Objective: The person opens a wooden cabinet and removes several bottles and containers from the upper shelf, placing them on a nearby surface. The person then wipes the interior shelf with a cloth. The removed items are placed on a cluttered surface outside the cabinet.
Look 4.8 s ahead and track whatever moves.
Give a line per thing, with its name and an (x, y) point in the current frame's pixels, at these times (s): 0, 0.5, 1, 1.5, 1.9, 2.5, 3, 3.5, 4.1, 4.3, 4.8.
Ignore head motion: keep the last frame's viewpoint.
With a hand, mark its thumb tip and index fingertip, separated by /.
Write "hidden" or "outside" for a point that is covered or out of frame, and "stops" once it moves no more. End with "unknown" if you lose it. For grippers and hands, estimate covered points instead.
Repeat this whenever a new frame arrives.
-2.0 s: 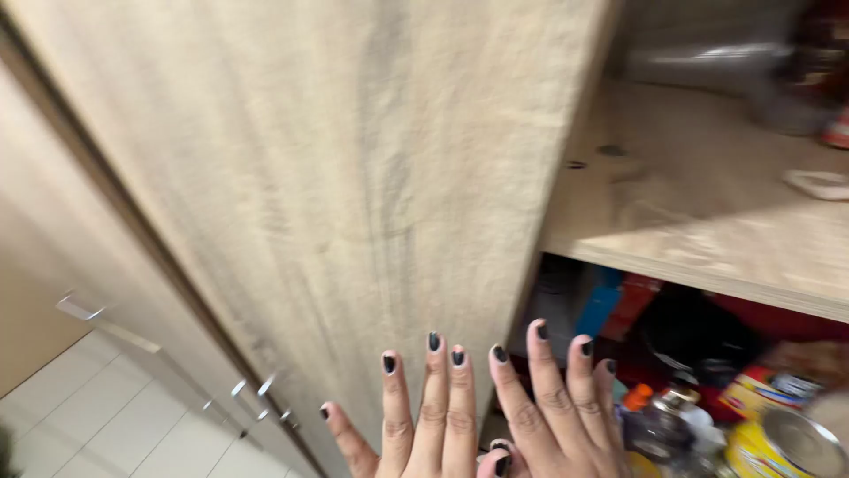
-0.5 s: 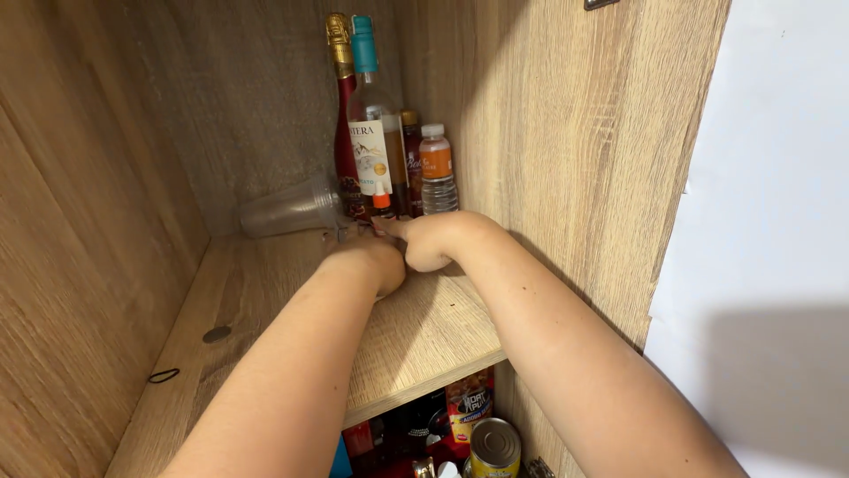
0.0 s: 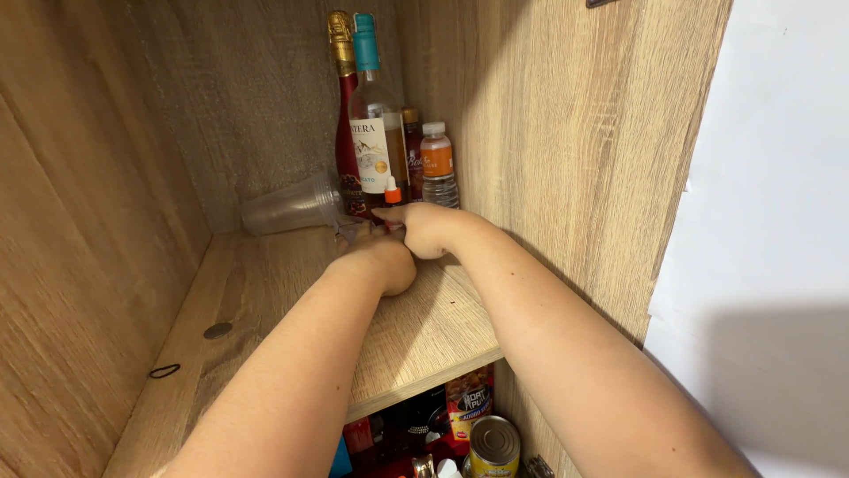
amber serum bottle with coral label: (394, 220) (396, 209) (384, 350) outside outside (376, 468) (377, 468) (360, 451) outside outside outside
orange and white dropper cap: (393, 194) (394, 180) (402, 288) outside outside (379, 456) (379, 455) (379, 430) (378, 475) outside outside
left hand: (399, 263)/(402, 224) (395, 259)/(402, 207) (378, 445)/(391, 388) outside outside outside/(370, 457) outside/(370, 461) (377, 475)/(353, 452) outside outside outside
right hand: (421, 242)/(373, 209) (404, 230)/(376, 201) (387, 390)/(383, 343) outside outside (380, 475)/(375, 436) outside/(380, 439) (376, 453)/(374, 430) outside/(374, 471) outside outside

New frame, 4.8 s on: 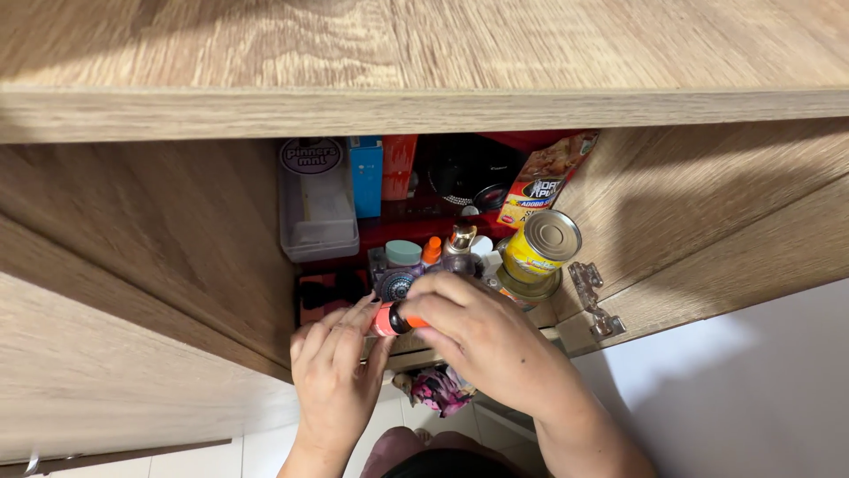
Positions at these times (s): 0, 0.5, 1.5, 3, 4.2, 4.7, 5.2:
amber serum bottle with coral label: (386, 320) (382, 318) (363, 332) (386, 305) (375, 308) (382, 315) (385, 314)
orange and white dropper cap: (415, 319) (416, 324) (495, 287) (433, 298) (419, 295) stops
left hand: (389, 330)/(374, 306) (385, 330)/(367, 307) (355, 338)/(348, 314) (373, 314)/(359, 291) (381, 323)/(361, 294) (390, 330)/(372, 300) (393, 330)/(376, 299)
right hand: (416, 338)/(411, 307) (422, 338)/(412, 320) (498, 307)/(502, 270) (445, 311)/(439, 285) (430, 307)/(426, 278) (414, 308)/(412, 279) (414, 308)/(424, 286)

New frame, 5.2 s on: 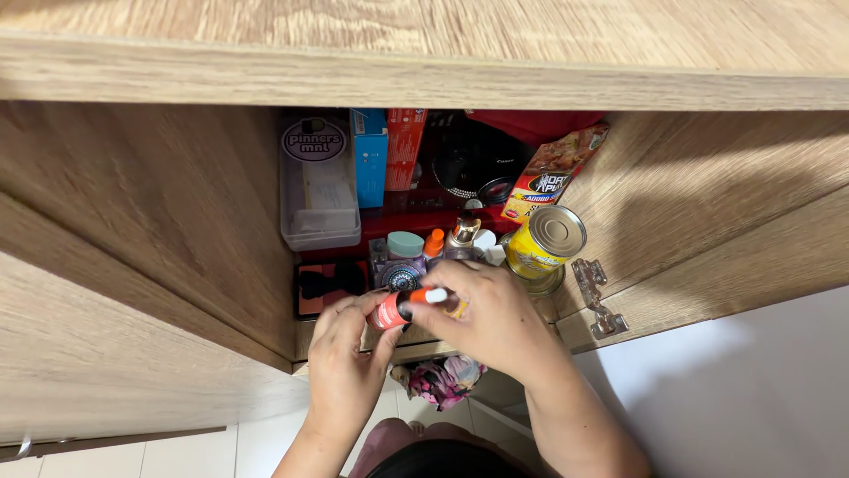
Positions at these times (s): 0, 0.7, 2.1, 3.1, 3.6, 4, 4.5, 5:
amber serum bottle with coral label: (391, 312) (405, 255) (389, 239) stops
orange and white dropper cap: (423, 297) (427, 230) (390, 219) stops
left hand: (398, 328)/(382, 297) (403, 316)/(368, 260) (460, 333)/(476, 279) unknown
right hand: (421, 307)/(431, 285) (418, 246)/(423, 226) (514, 330)/(503, 257) outside unknown

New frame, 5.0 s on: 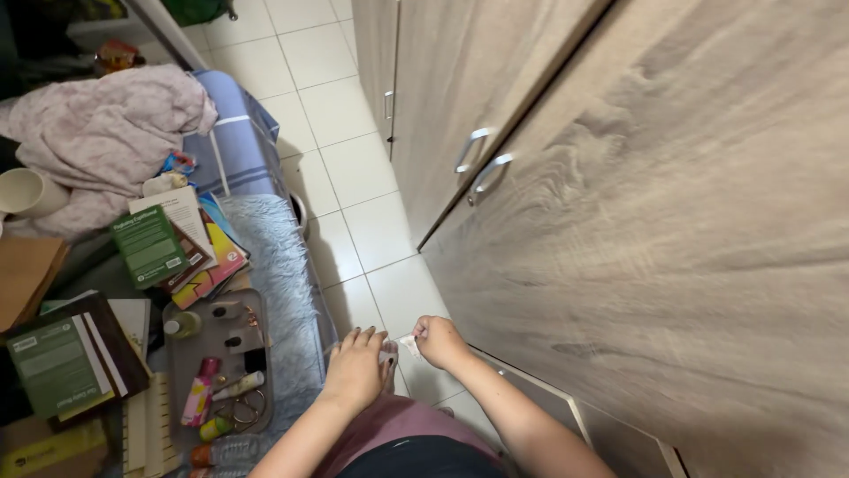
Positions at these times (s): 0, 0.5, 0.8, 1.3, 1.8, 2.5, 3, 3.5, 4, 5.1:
crumpled white wipe: (409, 344) (340, 162) (340, 162) (340, 162) hidden hidden hidden hidden hidden hidden
left hand: (384, 363)/(382, 332) (354, 309)/(347, 270) (380, 290)/(377, 252) (474, 303)/(488, 259) outside unknown
right hand: (419, 337)/(417, 334) (374, 280)/(372, 236) (398, 287)/(398, 246) (504, 307)/(514, 263) outside unknown

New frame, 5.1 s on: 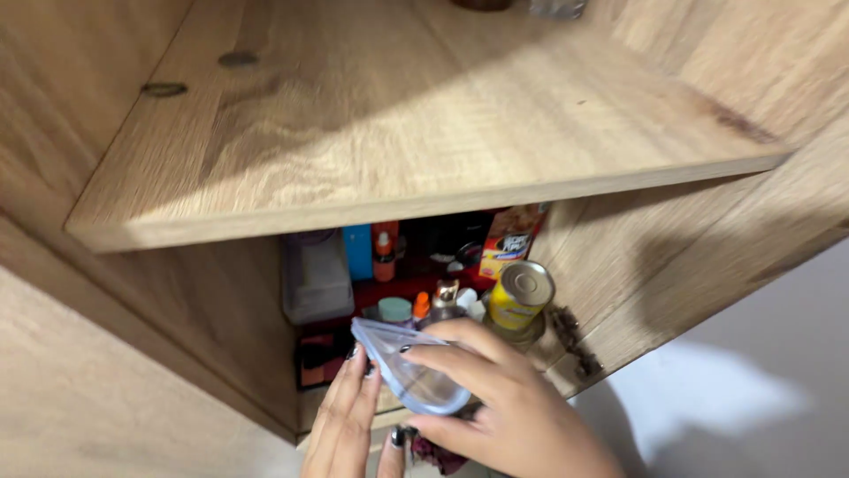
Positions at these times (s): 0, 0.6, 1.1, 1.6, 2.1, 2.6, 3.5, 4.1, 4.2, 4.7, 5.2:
clear teardrop-shaped plastic container: (414, 368) (333, 353) (316, 348) (317, 338) hidden hidden hidden hidden hidden hidden hidden
left hand: (393, 428)/(371, 370) (345, 417)/(321, 382) (341, 406)/(313, 370) (347, 403)/(320, 363) (353, 346)/(342, 301) (460, 38)/outside outside outside outside outside outside
right hand: (420, 425)/(415, 357) (335, 381)/(331, 345) (335, 364)/(319, 341) (335, 360)/(314, 338) (366, 342)/(345, 308) (536, 28)/outside outside outside outside outside outside

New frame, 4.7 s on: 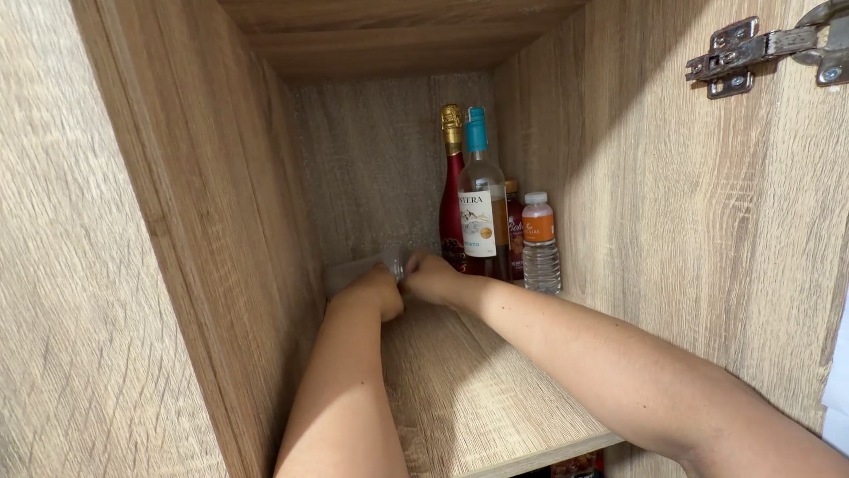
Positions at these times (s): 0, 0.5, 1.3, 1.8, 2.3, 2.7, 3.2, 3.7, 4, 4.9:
stack of clear plastic cups: (369, 271) (376, 273) (375, 276) (386, 283) (438, 323) outside outside outside outside hidden
left hand: (386, 304)/(381, 268) (367, 302)/(358, 276) (365, 310)/(350, 257) (375, 295)/(356, 261) (444, 407)/(427, 330) outside outside outside outside outside
right hand: (402, 291)/(408, 272) (411, 286)/(419, 244) (414, 297)/(414, 245) (414, 303)/(406, 265) (519, 373)/(479, 273) outside outside outside outside/(384, 472) outside

